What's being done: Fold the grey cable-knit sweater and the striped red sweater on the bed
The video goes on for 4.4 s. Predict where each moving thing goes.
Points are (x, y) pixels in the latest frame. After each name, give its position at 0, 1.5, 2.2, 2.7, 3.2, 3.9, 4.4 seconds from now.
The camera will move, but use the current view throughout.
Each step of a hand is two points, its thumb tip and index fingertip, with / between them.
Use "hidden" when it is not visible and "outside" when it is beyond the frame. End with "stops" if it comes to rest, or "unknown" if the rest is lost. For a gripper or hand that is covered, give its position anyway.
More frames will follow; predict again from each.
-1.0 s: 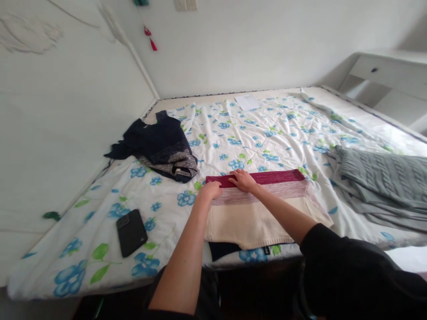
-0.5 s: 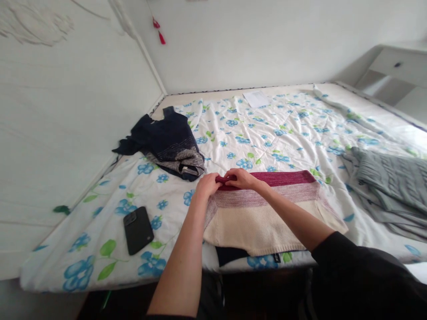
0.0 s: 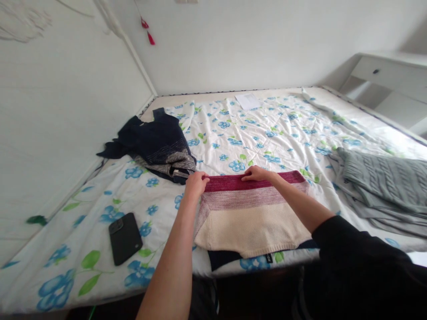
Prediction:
striped red and cream sweater: (254, 212) (255, 210) (256, 213) (263, 216) (262, 214) (264, 214) (267, 215)
left hand: (208, 179)/(209, 178) (213, 198)/(206, 196) unknown

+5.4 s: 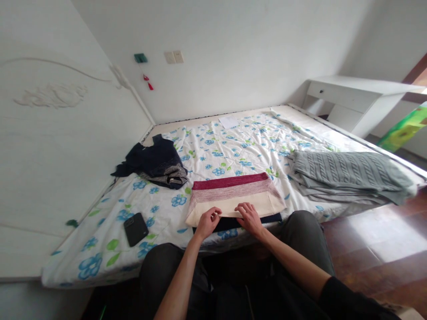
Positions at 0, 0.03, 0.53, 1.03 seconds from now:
left hand: (219, 216)/(222, 216) (219, 217)/(222, 216) (219, 233)/(226, 231) (222, 229)/(225, 229)
right hand: (239, 216)/(235, 211) (239, 216)/(235, 213) (241, 226)/(237, 224) (249, 224)/(247, 224)

